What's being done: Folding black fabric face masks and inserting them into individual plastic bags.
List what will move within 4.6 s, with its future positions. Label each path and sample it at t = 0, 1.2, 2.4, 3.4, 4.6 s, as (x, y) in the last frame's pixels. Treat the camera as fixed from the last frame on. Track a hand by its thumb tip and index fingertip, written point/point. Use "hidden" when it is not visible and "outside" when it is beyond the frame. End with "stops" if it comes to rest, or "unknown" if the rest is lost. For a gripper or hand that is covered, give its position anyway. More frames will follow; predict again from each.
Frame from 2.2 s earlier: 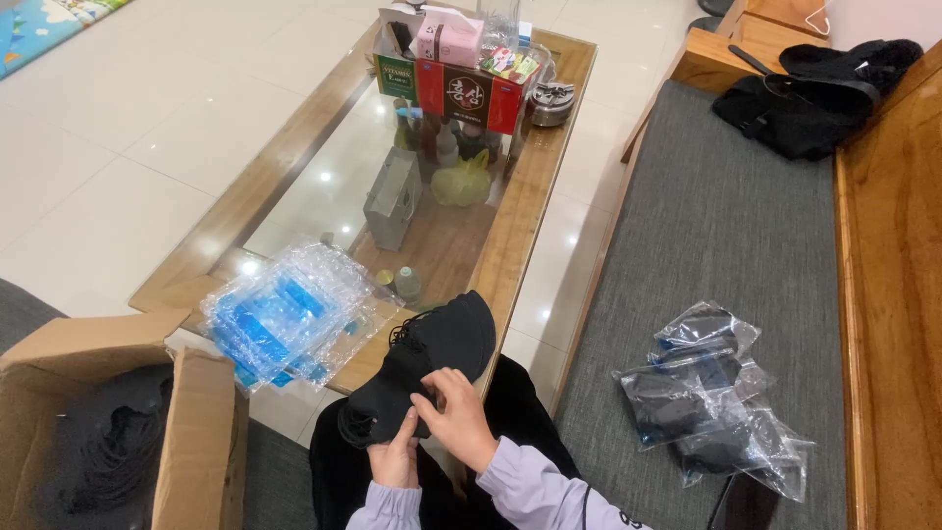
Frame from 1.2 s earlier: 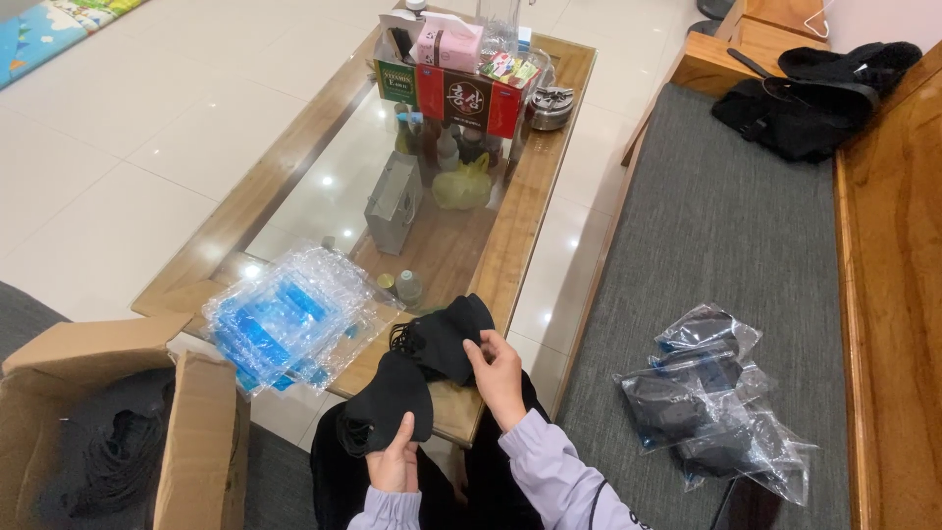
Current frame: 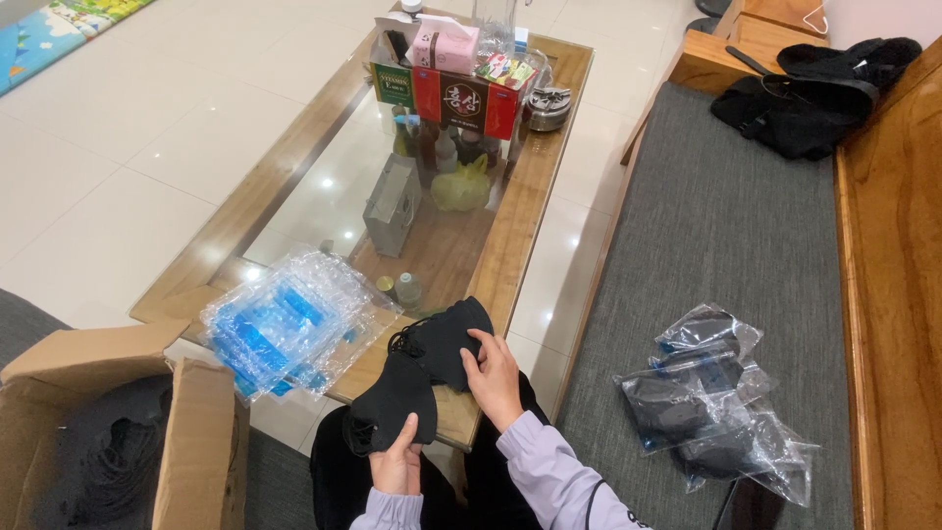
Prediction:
stack of black face masks: (395, 403) (395, 404) (392, 415) (377, 410) (391, 408)
black face mask: hidden hidden (396, 406) (434, 341) (448, 339)
left hand: (412, 422)/(401, 403) (409, 419)/(402, 402) (418, 422)/(404, 405) (398, 423)/(381, 404) (414, 424)/(397, 404)
right hand: (466, 354)/(469, 335) (465, 354)/(469, 335) (423, 391)/(419, 366) (462, 353)/(466, 346) (468, 354)/(467, 334)

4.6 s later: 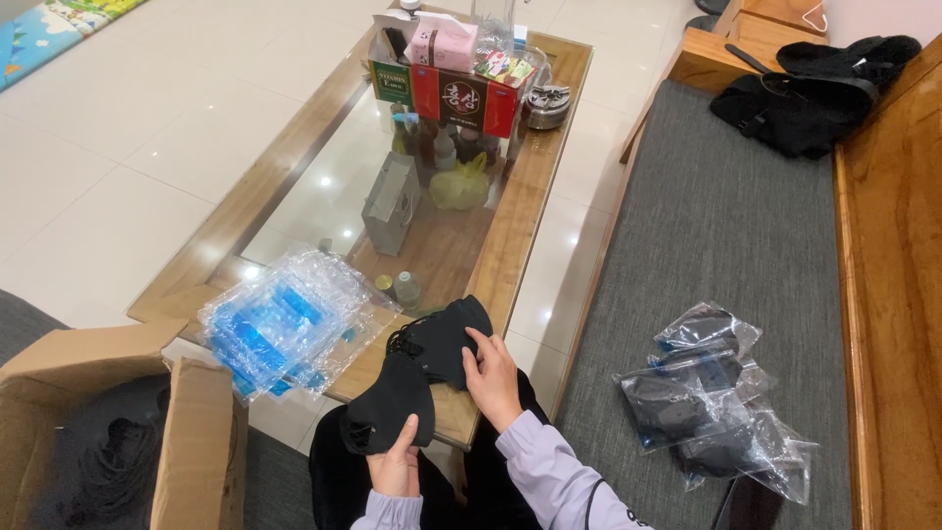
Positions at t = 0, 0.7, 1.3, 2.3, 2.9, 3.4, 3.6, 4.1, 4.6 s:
stack of black face masks: (390, 406) (391, 407) (393, 407) (392, 420) (375, 418) (374, 406) (387, 400) stops
black face mask: hidden hidden hidden (397, 412) (390, 398) (446, 337) stops
right hand: (467, 352)/(466, 332) (467, 352)/(466, 332) (466, 353)/(465, 333) (421, 396)/(422, 384) (428, 390)/(424, 379) (466, 348)/(477, 330) (466, 350)/(475, 326) (466, 352)/(468, 331) (464, 356)/(466, 333)

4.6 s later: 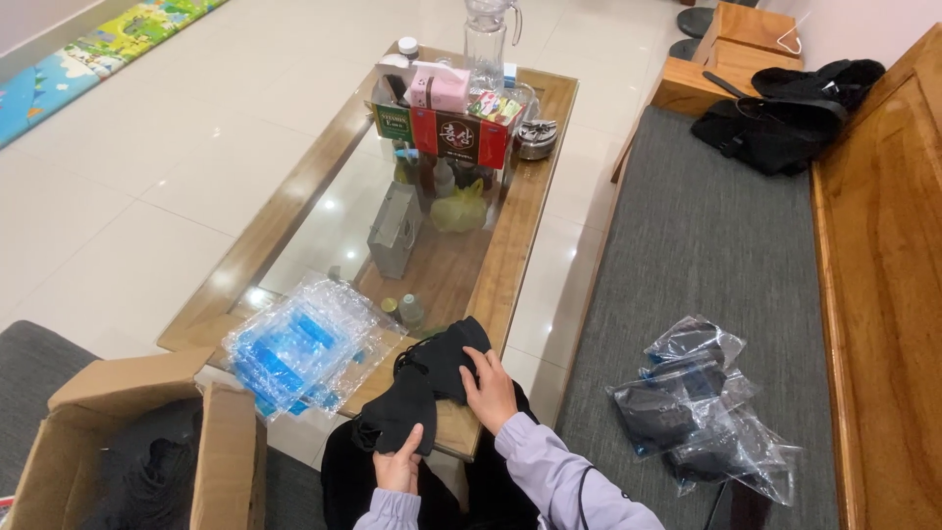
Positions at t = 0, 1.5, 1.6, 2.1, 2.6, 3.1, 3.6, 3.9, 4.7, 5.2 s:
stack of black face masks: (397, 415) (402, 415) (402, 414) (405, 419) (409, 425) (400, 423) (395, 421) (378, 415) (391, 411) (394, 410)
black face mask: hidden hidden hidden hidden (404, 414) (398, 400) (389, 391) (429, 344) (436, 353) (440, 347)
left hand: (418, 431)/(410, 418) (419, 429)/(411, 417) (420, 428)/(412, 417) (431, 431)/(423, 416) (436, 434)/(427, 422) (422, 427)/(417, 418) (420, 428)/(413, 415) (398, 428)/(391, 416) (409, 429)/(401, 415) (412, 427)/(403, 415)
right hand: (464, 371)/(465, 350) (465, 370)/(465, 350) (464, 370)/(467, 347) (433, 391)/(431, 360) (430, 394)/(424, 384) (427, 408)/(430, 386) (434, 394)/(442, 396) (460, 360)/(462, 346) (469, 362)/(478, 333) (468, 362)/(469, 339)

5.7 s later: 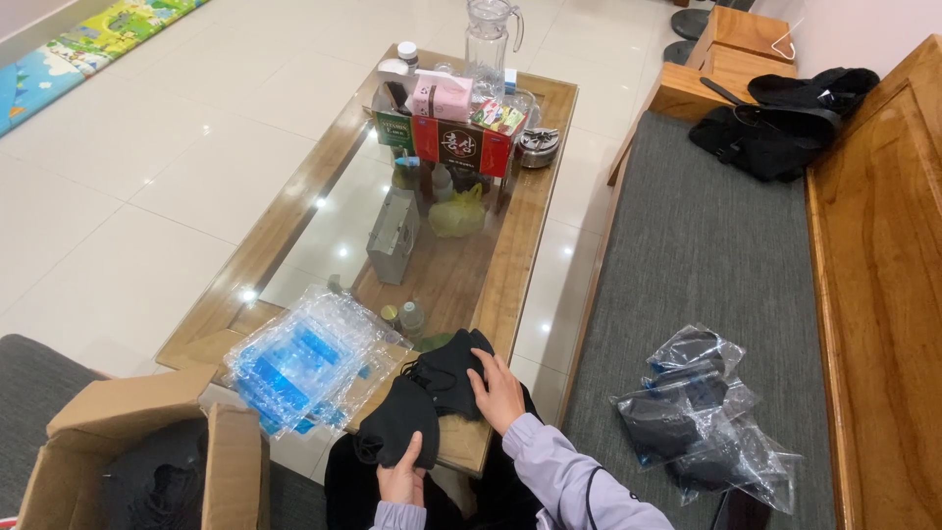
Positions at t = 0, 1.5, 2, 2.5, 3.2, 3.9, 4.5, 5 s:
stack of black face masks: (399, 423) (410, 436) (396, 436) (395, 435) (384, 426) (391, 422) (410, 427) (412, 436)
black face mask: hidden (413, 428) (400, 428) (404, 419) (447, 369) (453, 363) stops
left hand: (417, 437)/(408, 429) (433, 442)/(425, 431) (422, 436)/(418, 432) (422, 442)/(415, 430) (406, 441)/(394, 429) (411, 436)/(402, 426) (428, 440)/(420, 432) (433, 444)/(427, 438)
right hand: (473, 374)/(474, 351) (434, 407)/(436, 380) (427, 427)/(424, 413) (442, 407)/(437, 395) (478, 377)/(483, 349) (475, 379)/(475, 352) (447, 386)/(449, 357) (438, 403)/(436, 391)

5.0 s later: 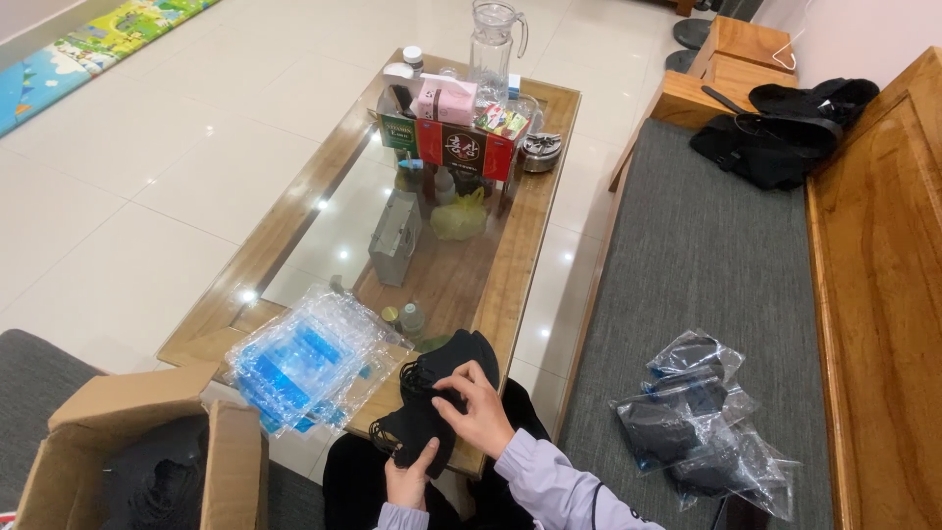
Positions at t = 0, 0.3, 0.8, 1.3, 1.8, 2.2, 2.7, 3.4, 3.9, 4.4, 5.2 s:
stack of black face masks: (412, 437) (396, 434) (394, 437) (379, 427) (385, 428) (389, 426) (394, 423) (411, 436) (398, 430) (374, 428) (374, 427)
black face mask: (415, 428) (402, 424) (404, 423) (447, 371) (452, 367) (452, 367) (452, 367) (452, 367) (452, 367) hidden hidden
black face mask: hidden hidden hidden hidden hidden hidden hidden (413, 428) (401, 416) (437, 375) (452, 370)
left hand: (433, 445)/(427, 439) (419, 440)/(414, 431) (423, 445)/(417, 432) (399, 444)/(390, 432) (405, 444)/(397, 433) (408, 444)/(400, 432) (410, 438)/(404, 428) (432, 442)/(425, 430) (427, 443)/(418, 429) (397, 442)/(388, 432) (395, 441)/(387, 433)
right hand: (439, 404)/(437, 391) (433, 427)/(432, 415) (442, 413)/(436, 404) (476, 381)/(478, 369) (477, 386)/(473, 358) (474, 386)/(469, 363) (475, 381)/(470, 359) (436, 406)/(430, 394) (438, 421)/(437, 412) (470, 379)/(470, 372) (476, 383)/(473, 362)

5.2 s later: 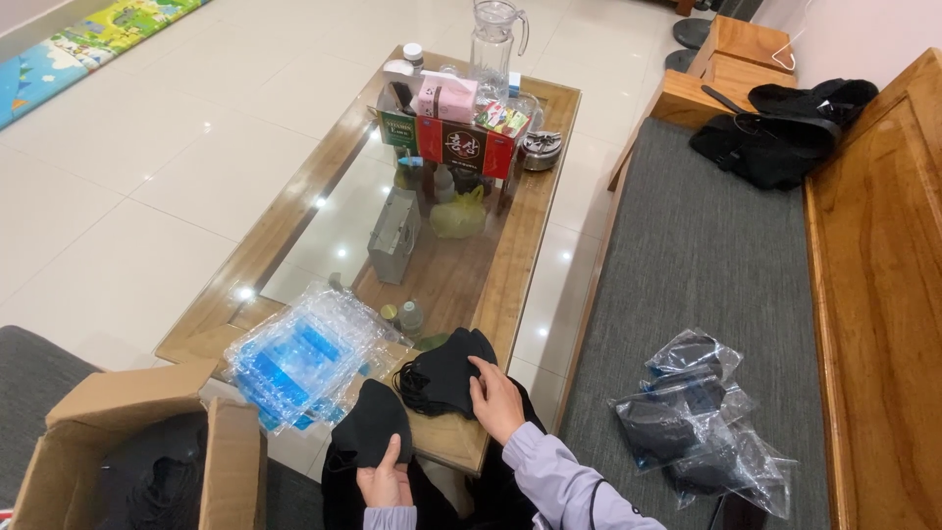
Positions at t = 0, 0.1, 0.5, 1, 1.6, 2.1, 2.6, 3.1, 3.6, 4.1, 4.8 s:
stack of black face masks: (372, 425) (371, 426) (364, 428) (373, 426) (386, 421) (389, 427) (392, 427) (366, 427) (371, 428) (376, 427) (381, 423)
black face mask: hidden hidden hidden hidden (389, 417) (396, 412) (402, 412) (448, 373) stops
left hand: (394, 439)/(386, 431) (392, 440)/(384, 429) (385, 441)/(377, 426) (399, 440)/(393, 423) (411, 438)/(397, 425) (420, 437)/(410, 424) (418, 442)/(408, 429) (392, 441)/(393, 432) (398, 441)/(399, 432) (400, 440)/(395, 425) (405, 438)/(412, 436)
right hand: (475, 382)/(471, 360) (475, 383)/(471, 360) (474, 383)/(471, 360) (475, 381)/(471, 361) (436, 414)/(429, 402) (426, 432)/(427, 417) (441, 413)/(434, 402) (480, 376)/(485, 359) (476, 382)/(485, 351) (473, 382)/(470, 358) (473, 380)/(472, 358)

